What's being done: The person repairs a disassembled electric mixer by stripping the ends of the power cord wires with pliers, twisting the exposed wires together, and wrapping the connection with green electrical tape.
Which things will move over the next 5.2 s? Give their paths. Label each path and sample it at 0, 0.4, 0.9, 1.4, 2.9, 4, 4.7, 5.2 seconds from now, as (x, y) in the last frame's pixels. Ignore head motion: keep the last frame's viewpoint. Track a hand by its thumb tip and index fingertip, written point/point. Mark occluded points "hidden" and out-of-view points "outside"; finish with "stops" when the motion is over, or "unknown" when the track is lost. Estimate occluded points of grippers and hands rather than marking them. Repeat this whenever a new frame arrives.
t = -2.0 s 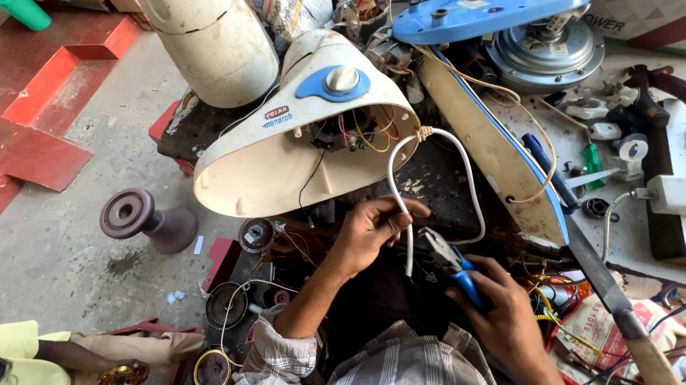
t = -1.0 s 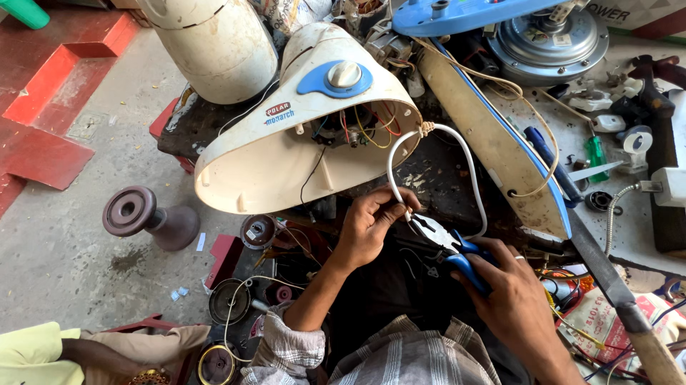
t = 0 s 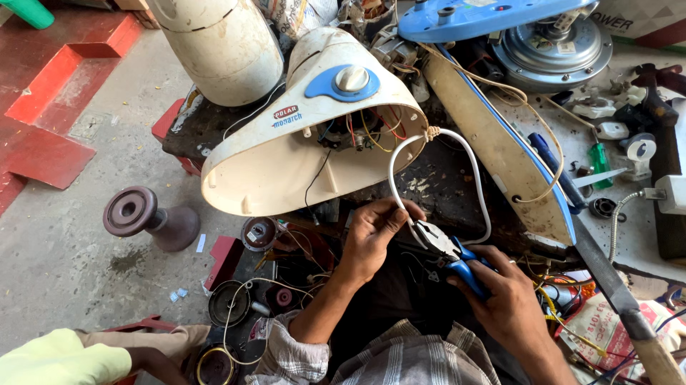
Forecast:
left hand: (408, 214)/(419, 215) (406, 211)/(417, 214) (406, 210)/(418, 213) (406, 211)/(418, 213) (402, 205)/(418, 214) (398, 204)/(417, 214) (396, 202)/(407, 215) (397, 194)/(401, 209)
right hand: (453, 281)/(459, 262) (451, 280)/(459, 263) (453, 278)/(462, 262) (452, 277)/(461, 264) (449, 278)/(458, 257) (447, 270)/(456, 251) (447, 268)/(460, 256) (458, 266)/(458, 252)

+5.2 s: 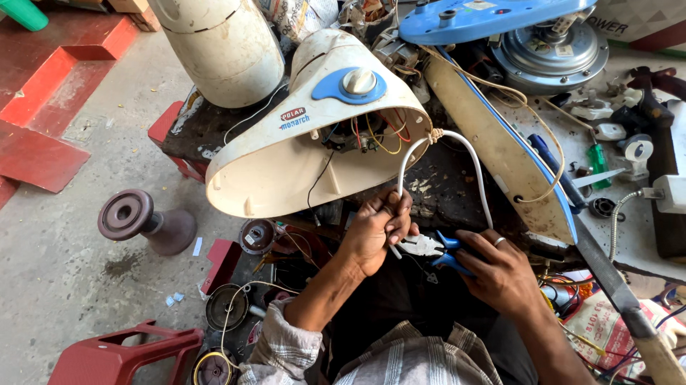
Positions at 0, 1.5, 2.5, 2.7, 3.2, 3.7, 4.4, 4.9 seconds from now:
blue-handled pliers: (444, 251) (420, 314) (464, 224) (455, 206) (426, 190) (419, 184) (441, 286) (377, 273)
left hand: (398, 195)/(401, 210) (408, 183)/(417, 206) (395, 241)/(387, 220) (402, 251)/(391, 221) (392, 244)/(389, 226) (382, 229)/(398, 229) (389, 255)/(371, 233) (387, 271)/(384, 255)
right hand: (457, 267)/(457, 253) (456, 321)/(446, 304) (444, 265)/(438, 229) (431, 241)/(425, 215) (405, 217)/(400, 220) (393, 216)/(400, 216) (436, 303)/(453, 300) (398, 328)/(389, 292)

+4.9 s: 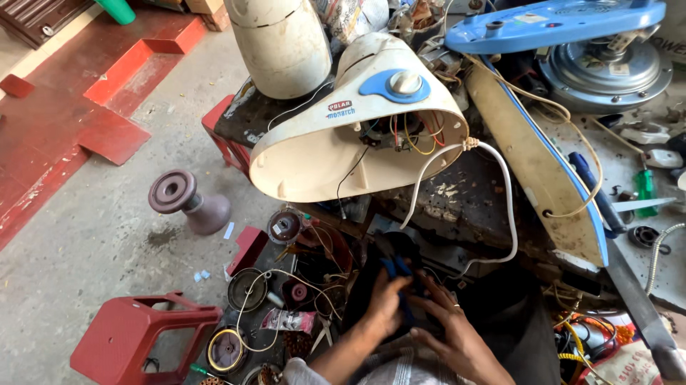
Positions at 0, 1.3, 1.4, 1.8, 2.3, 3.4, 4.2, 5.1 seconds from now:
white power cord: (473, 143) (473, 143) (473, 143) (473, 143) (473, 143) (487, 144) (495, 134) (483, 135)
left hand: (407, 275)/(407, 259) (347, 200)/(334, 184) (348, 200)/(333, 184) (341, 226)/(319, 213) (338, 275)/(316, 251) (444, 208)/(425, 175) (495, 192)/(490, 178) (506, 180)/(503, 181)
right hand: (412, 331)/(408, 296) (487, 319)/(500, 301) (487, 317)/(519, 290) (474, 309)/(506, 281) (479, 305)/(496, 285) (450, 292)/(443, 263) (562, 215)/(556, 198) (545, 172)/(554, 160)

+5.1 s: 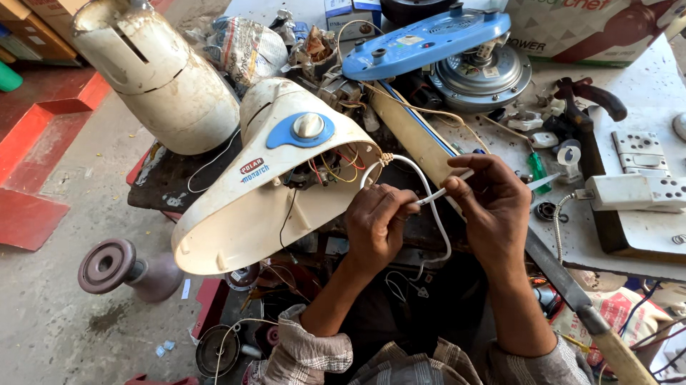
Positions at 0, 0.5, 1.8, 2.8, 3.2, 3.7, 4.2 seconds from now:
red and black wire cutters: (577, 92) (577, 92) (577, 92) (577, 92) (598, 91) (623, 75) hidden
left hand: (416, 198)/(414, 199) (424, 202)/(422, 194) (341, 233)/(357, 226) (350, 208)/(367, 215) (371, 231)/(374, 204) (374, 233)/(377, 221) (356, 201)/(378, 214)
right hand: (448, 182)/(453, 169) (452, 199)/(461, 182) (528, 193)/(535, 172) (633, 325)/(637, 274) (590, 115)/(619, 97) (626, 73)/(635, 85) unknown

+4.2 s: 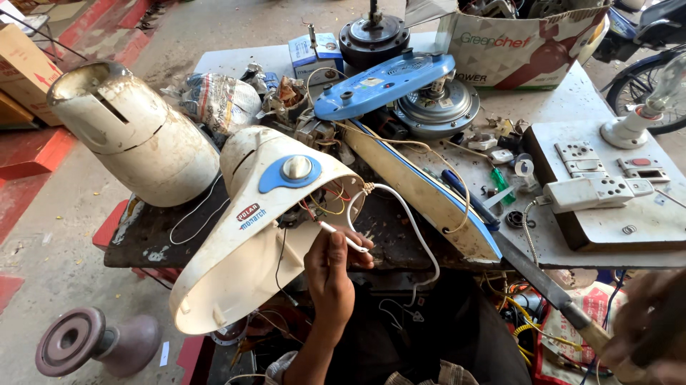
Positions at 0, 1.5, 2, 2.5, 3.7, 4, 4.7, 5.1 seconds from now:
left hand: (336, 235)/(358, 244) (366, 213)/(372, 223) (363, 211)/(370, 218) (367, 213)/(370, 219) (368, 216)/(370, 223) (359, 213)/(366, 222) (368, 222)/(368, 231) (364, 220)/(371, 235)

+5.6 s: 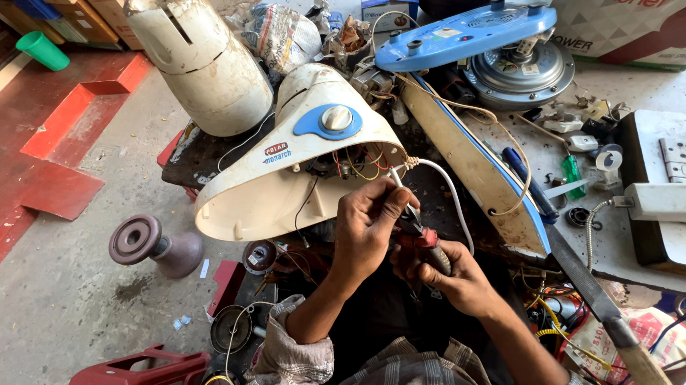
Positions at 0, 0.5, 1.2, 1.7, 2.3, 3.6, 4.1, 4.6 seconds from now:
red and black wire cutters: (421, 237) (422, 238) (422, 249) (406, 245) (385, 225) (390, 226) (393, 236) (389, 289)
left hand: (407, 190)/(411, 206) (405, 188)/(410, 207) (392, 190)/(402, 192) (375, 186)/(385, 183) (363, 184)/(372, 182) (369, 182)/(371, 182) (375, 179)/(381, 183) (364, 194)/(367, 177)
right hand: (420, 272)/(406, 266) (420, 268)/(405, 257) (417, 285)/(409, 258) (428, 280)/(402, 279) (407, 251)/(383, 242) (391, 254)/(377, 249) (407, 244)/(408, 230) (386, 307)/(390, 296)

